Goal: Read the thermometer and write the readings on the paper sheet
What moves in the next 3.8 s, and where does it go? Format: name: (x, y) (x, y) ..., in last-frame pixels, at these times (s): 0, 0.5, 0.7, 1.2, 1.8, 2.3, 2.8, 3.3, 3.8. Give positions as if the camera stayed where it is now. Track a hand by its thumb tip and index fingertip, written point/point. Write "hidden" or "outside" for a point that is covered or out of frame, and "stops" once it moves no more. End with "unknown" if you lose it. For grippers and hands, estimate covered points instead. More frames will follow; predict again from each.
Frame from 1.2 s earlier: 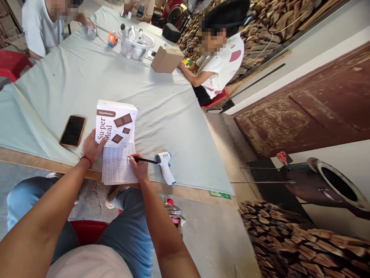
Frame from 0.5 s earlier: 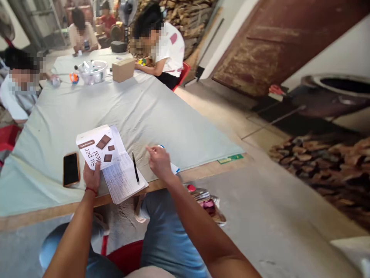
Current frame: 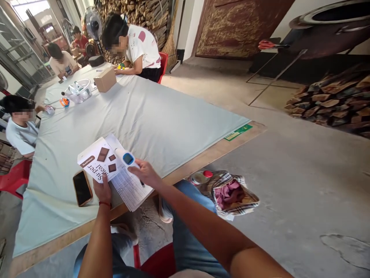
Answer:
white and blue infrared thermometer: (129, 161) (111, 167) (110, 168) (137, 166) (167, 153) (171, 158) stops
black pen: (141, 181) (141, 181) (141, 181) (141, 181) (141, 181) (138, 175) (131, 168) (131, 173) (132, 174)
right hand: (128, 167)/(126, 167) (111, 173)/(110, 172) (109, 173)/(109, 172) (136, 173)/(132, 170) (168, 160)/(170, 150) (139, 165)/(136, 167) (141, 162)/(143, 164) (140, 172)/(139, 172) (140, 173)/(140, 173)

